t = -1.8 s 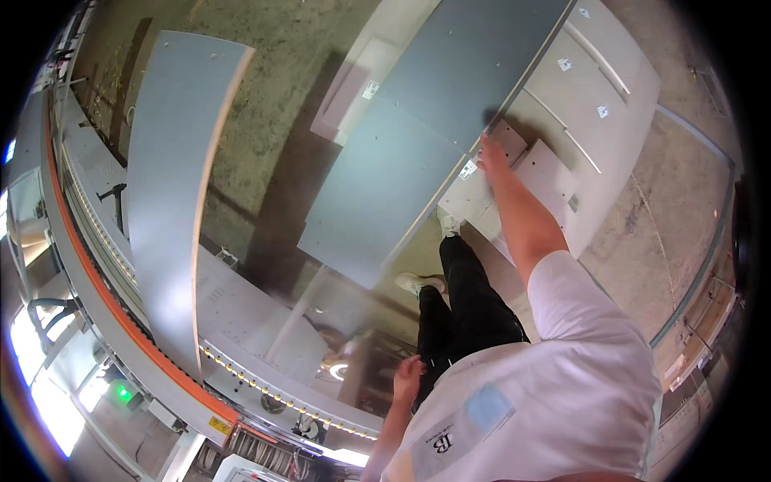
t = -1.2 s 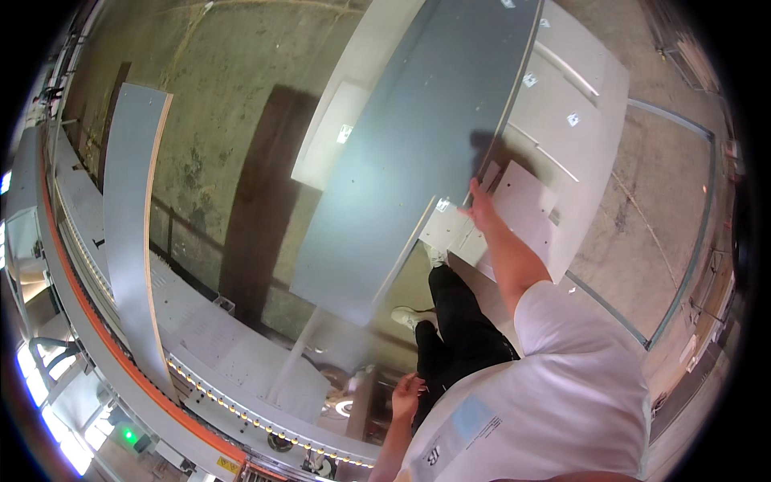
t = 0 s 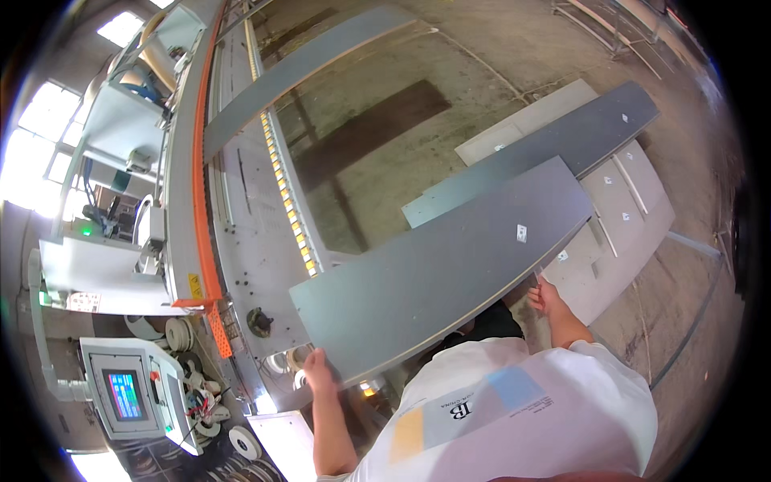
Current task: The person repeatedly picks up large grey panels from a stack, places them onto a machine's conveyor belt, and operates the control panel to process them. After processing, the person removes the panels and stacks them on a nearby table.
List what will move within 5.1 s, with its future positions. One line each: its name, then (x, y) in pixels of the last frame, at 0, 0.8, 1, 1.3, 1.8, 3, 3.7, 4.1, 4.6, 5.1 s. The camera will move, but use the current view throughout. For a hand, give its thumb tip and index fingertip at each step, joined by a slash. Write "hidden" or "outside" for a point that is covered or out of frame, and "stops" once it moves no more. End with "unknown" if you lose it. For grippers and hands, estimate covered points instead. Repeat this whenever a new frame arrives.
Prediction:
short grey panel pair: (455, 263) (414, 307) (423, 301) (422, 293) (367, 299) (334, 253) (286, 81) stops
long grey panel pair: (548, 145) (548, 145) (548, 145) (548, 145) (548, 145) (548, 145) (548, 145) (548, 145) (529, 163) (535, 164)
left hand: (320, 351)/(326, 350) (367, 374)/(349, 363) (369, 370)/(352, 361) (363, 366)/(347, 357) (299, 364)/(286, 359) (265, 315)/(255, 312) (428, 281)/(424, 272) (454, 271)/(451, 272) (455, 284)/(452, 280) (463, 261)/(461, 267)
right hand: (538, 274)/(531, 284) (527, 266)/(516, 271) (544, 261)/(534, 267) (556, 253)/(544, 260) (489, 283)/(474, 296) (435, 238)/(437, 244) (534, 330)/(537, 334) (550, 341)/(548, 346) stops

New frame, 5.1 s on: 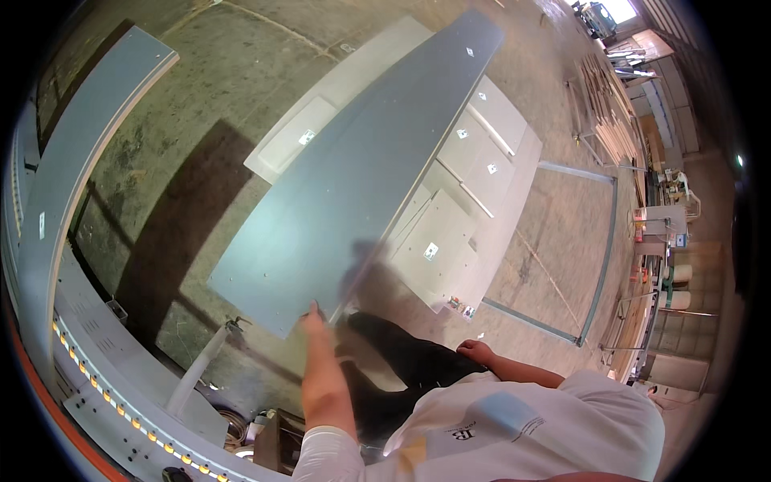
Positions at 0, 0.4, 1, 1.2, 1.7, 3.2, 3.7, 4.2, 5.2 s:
long grey panel pair: (373, 157) (374, 164) (356, 281) (325, 347) (299, 407) (314, 348) (311, 370) (295, 392) (237, 443)
left hand: (313, 299)/(313, 306) (325, 311)/(322, 313) (284, 461)/(286, 458) outside outside outside outside outside outside
right hand: (457, 350)/(457, 350) (452, 361)/(452, 359) (430, 317)/(426, 327) (421, 297)/(411, 304) (376, 367)/(376, 368) (420, 231)/(408, 238) (442, 228)/(427, 236) (461, 245)/(448, 246) (389, 303)/(386, 310)

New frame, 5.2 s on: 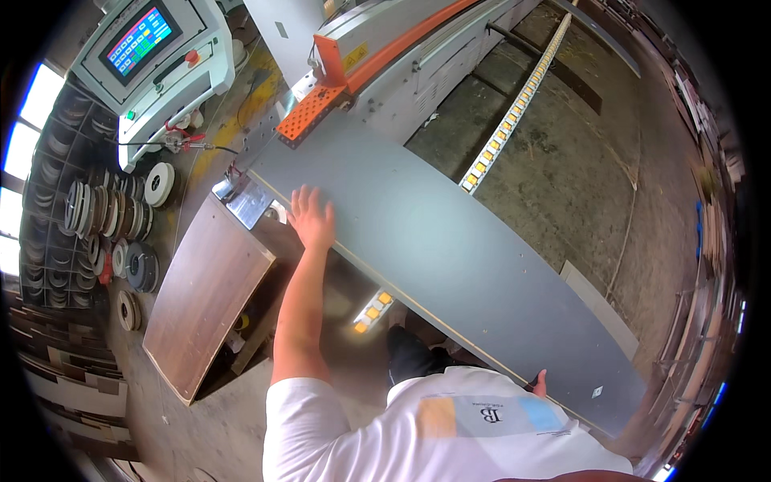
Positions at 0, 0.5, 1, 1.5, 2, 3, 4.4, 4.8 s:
long grey panel pair: (458, 259) (472, 233) (508, 208) (564, 208) (660, 132) stops
long grey panel: (589, 325) (589, 325) (589, 325) (589, 325) (589, 325) (570, 339) (520, 325) (518, 324)
left hand: (329, 205)/(316, 189) (354, 176)/(341, 161) (384, 139)/(373, 126) (429, 143)/(426, 129) (459, 283)/(454, 281) (480, 305)/(474, 296) (311, 166)/(299, 149) (306, 172)/(302, 154)
right hand: (547, 367)/(532, 367) (566, 345)/(553, 349) (577, 318)/(569, 320) (484, 387)/(476, 392) (452, 422)/(443, 428) (449, 411)/(444, 413) (480, 349)/(464, 350) (486, 367)/(475, 370)

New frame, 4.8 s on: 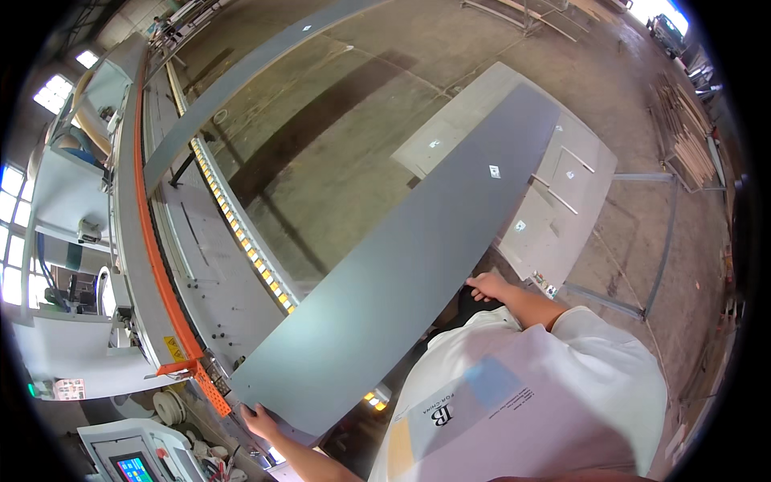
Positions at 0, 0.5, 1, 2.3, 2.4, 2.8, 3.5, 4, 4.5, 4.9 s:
long grey panel: (416, 259) (429, 250) (418, 269) (364, 285) (365, 289) (353, 285) (322, 228) (537, 15) stops
left hand: (257, 406)/(244, 404) (310, 435)/(299, 439) (341, 368)/(314, 379) (277, 407)/(291, 427) (277, 407)/(290, 427) (268, 398)/(281, 421) (233, 347)/(244, 371) (351, 395)/(352, 390) (429, 426)/(431, 420) (325, 426)/(323, 432)
right hand: (469, 280)/(472, 287) (511, 224)/(512, 232) (514, 192)/(507, 202) (503, 191)/(499, 200) (501, 190)/(498, 199) (493, 183)/(491, 193) (451, 165)/(455, 174) (488, 316)/(490, 300) (498, 377)/(493, 350) (493, 388)/(487, 357)

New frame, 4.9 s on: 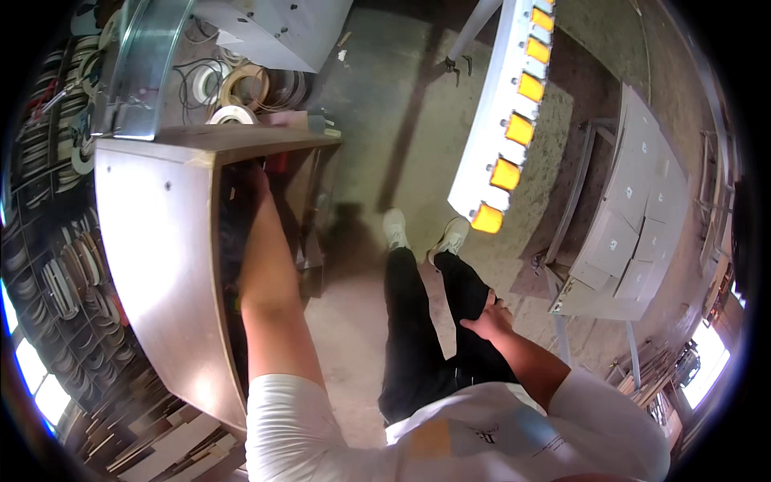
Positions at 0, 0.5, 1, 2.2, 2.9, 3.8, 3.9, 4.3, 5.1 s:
metal cart loaded with white boards: (629, 211) (629, 211) (629, 211) (629, 211) (629, 211) (629, 211) (629, 211) (659, 344) (682, 305)
left hand: (243, 146)/(231, 151) (234, 122)/(226, 129) (258, 164)/(249, 167) (353, 369)/(355, 367) (396, 376)/(390, 371) (553, 387)/(554, 375) (566, 405)/(575, 394) (564, 405)/(578, 393) (598, 387)/(590, 379)
right hand: (466, 324)/(497, 288) (463, 320)/(493, 293) (461, 318)/(491, 292) (484, 424)/(483, 421) (450, 428)/(449, 423) (510, 463)/(510, 457) (522, 447)/(523, 440) (561, 426)/(563, 420) (612, 380)/(617, 374)

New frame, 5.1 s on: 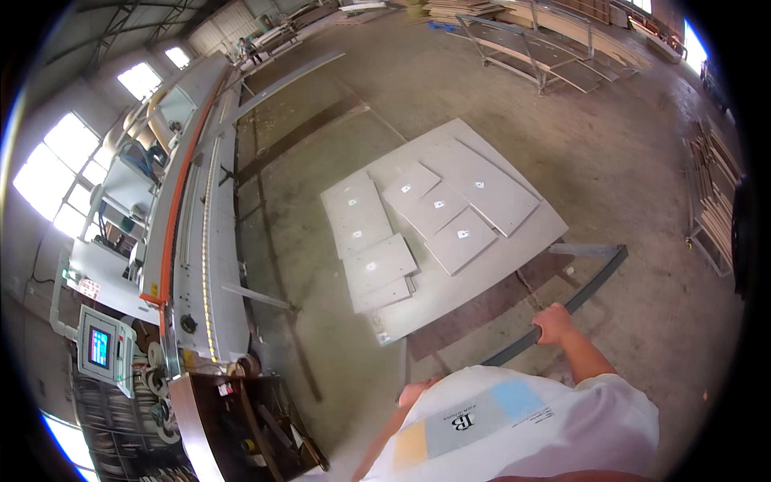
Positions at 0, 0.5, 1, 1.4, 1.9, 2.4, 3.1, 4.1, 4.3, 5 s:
metal cart loaded with white boards: (434, 223) (397, 167) (370, 124) (355, 102) (348, 80) (345, 65) (339, 54) (338, 44) (337, 41) (342, 32)
left hand: (439, 379)/(436, 381) (378, 314)/(375, 303) (343, 227)/(343, 216) (332, 179)/(334, 175) (318, 142)/(320, 140) (314, 114)/(316, 114) (311, 94)/(313, 94) (309, 75)/(311, 76) (310, 70)/(312, 71) (316, 57)/(318, 58)
right hand: (542, 337)/(541, 326) (477, 270)/(476, 259) (427, 194)/(422, 183) (417, 144)/(415, 140) (389, 113)/(390, 110) (374, 93)/(375, 91) (358, 73)/(361, 72) (348, 59)/(350, 59) (348, 56)/(350, 56) (350, 44)/(352, 44)

